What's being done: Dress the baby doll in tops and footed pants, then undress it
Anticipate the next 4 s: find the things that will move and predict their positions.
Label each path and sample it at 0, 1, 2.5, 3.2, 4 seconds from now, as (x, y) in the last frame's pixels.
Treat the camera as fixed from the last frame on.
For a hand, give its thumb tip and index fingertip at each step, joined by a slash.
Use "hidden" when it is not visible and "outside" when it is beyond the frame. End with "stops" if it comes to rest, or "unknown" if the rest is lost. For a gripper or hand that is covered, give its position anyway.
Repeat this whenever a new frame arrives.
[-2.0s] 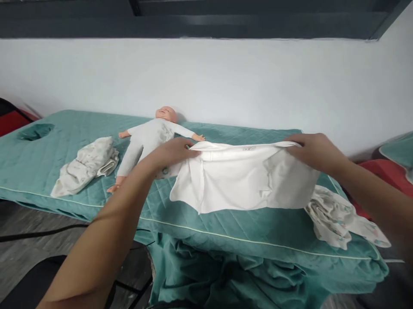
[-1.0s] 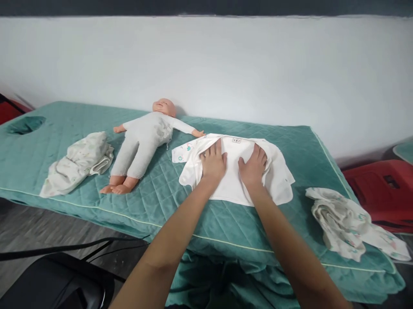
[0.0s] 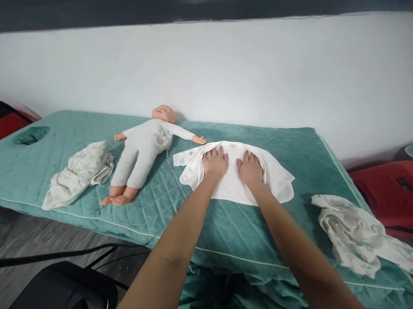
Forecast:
right hand: (239, 160)/(247, 152) (273, 165)/(276, 167) (304, 163)/(306, 160) (286, 164)/(283, 159) (276, 158)/(276, 158)

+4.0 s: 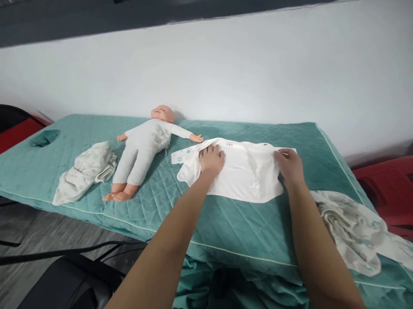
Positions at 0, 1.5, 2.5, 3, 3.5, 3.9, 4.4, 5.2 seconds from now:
left hand: (221, 152)/(218, 146) (221, 152)/(218, 147) (219, 153)/(216, 145) (218, 153)/(217, 148) (217, 153)/(213, 144) (219, 154)/(219, 150) (222, 156)/(222, 150) (221, 160)/(221, 157)
right hand: (272, 155)/(272, 155) (277, 165)/(278, 161) (233, 157)/(241, 147) (237, 157)/(245, 146) (242, 156)/(247, 145) (233, 159)/(233, 151) (227, 160)/(230, 151) (229, 162)/(227, 158)

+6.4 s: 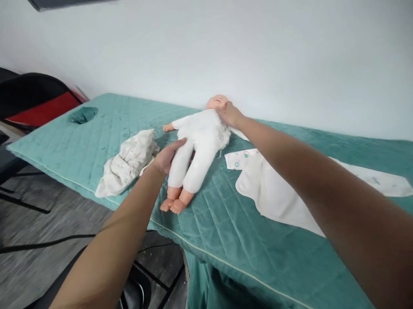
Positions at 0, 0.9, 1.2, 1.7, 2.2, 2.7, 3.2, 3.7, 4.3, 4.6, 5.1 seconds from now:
white patterned baby top: (290, 192) (290, 192) (290, 192) (280, 188) (287, 188) (288, 188) (290, 188) (287, 185) (312, 189) (327, 191) (322, 188)
baby doll: (200, 137) (324, 180) (321, 177) (322, 182) (328, 183) (325, 182) (319, 180) (327, 183) (317, 174) (317, 174) (311, 176)
left hand: (185, 140)/(191, 146) (329, 193)/(306, 181) (278, 159)/(278, 159) (268, 163)/(264, 158) (254, 155)/(252, 153) (251, 155)/(252, 155) (274, 162)/(273, 163) (261, 160)/(251, 157) (292, 155)/(289, 159) (309, 142)/(306, 146) (351, 180)/(346, 175)
right hand: (214, 109)/(219, 103) (334, 137)/(338, 126) (314, 130)/(317, 121) (278, 149)/(278, 141) (278, 154)/(281, 151) (276, 155)/(281, 152) (275, 153)/(277, 149) (305, 150)/(300, 142) (376, 162)/(353, 158) (359, 165)/(342, 154) (348, 171)/(331, 153)

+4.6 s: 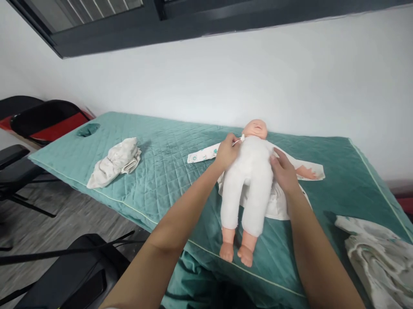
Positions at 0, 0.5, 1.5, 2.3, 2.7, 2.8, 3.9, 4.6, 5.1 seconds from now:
white patterned baby top: (258, 179) (250, 176) (257, 175) (259, 178) (260, 170) (260, 169) (263, 170) (242, 171) (240, 168)
baby doll: (250, 166) (246, 167) (243, 169) (237, 163) (236, 166) (234, 165) (234, 167) (238, 170) (240, 169)
left hand: (239, 141)/(237, 144) (256, 166)/(259, 163) (283, 150)/(290, 142) (279, 152)/(290, 148) (277, 158)/(286, 156) (276, 161)/(283, 158) (270, 155)/(272, 151) (253, 147)/(258, 135) (219, 155)/(220, 151)
right hand: (270, 155)/(272, 150) (262, 161)/(263, 149) (259, 161)/(257, 151) (278, 167)/(286, 167) (316, 156)/(326, 161) (322, 153)/(330, 159) (294, 154)/(291, 141) (251, 177)/(243, 163) (258, 161)/(256, 148)

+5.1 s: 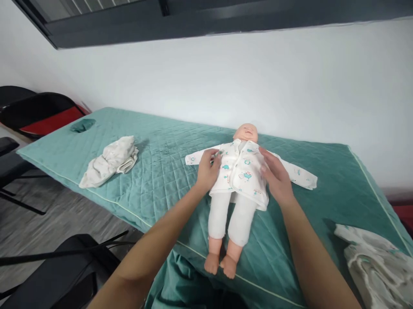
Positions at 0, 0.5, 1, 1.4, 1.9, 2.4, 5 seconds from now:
white patterned baby top: (240, 173) (237, 172) (237, 174) (241, 172) (241, 171) (244, 172) (246, 160)
left hand: (220, 158)/(220, 154) (213, 188)/(216, 184) (209, 194)/(214, 190) (210, 193)/(215, 189) (213, 200)/(216, 189) (219, 202)/(220, 188) (220, 148)/(222, 146)
right hand: (260, 167)/(258, 154) (248, 185)/(245, 168) (234, 143)/(241, 138) (247, 145)/(247, 137) (254, 206)/(252, 195) (275, 207)/(272, 204) unknown

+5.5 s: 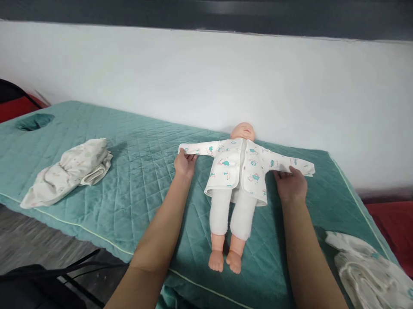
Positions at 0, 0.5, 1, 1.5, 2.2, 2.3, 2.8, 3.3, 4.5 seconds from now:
left hand: (182, 148)/(187, 147) (182, 149)/(181, 144) (221, 164)/(224, 157) (227, 178)/(227, 177) (206, 157)/(201, 153) (214, 160)/(210, 155) (210, 169)/(212, 156) (211, 176)/(212, 160) (204, 195)/(199, 178)
right hand: (289, 169)/(291, 165) (305, 174)/(318, 166) (239, 185)/(237, 165) (251, 176)/(249, 167) (277, 174)/(285, 165) (275, 172)/(285, 164) (274, 174)/(270, 166) (274, 180)/(278, 165) (267, 211)/(273, 196)

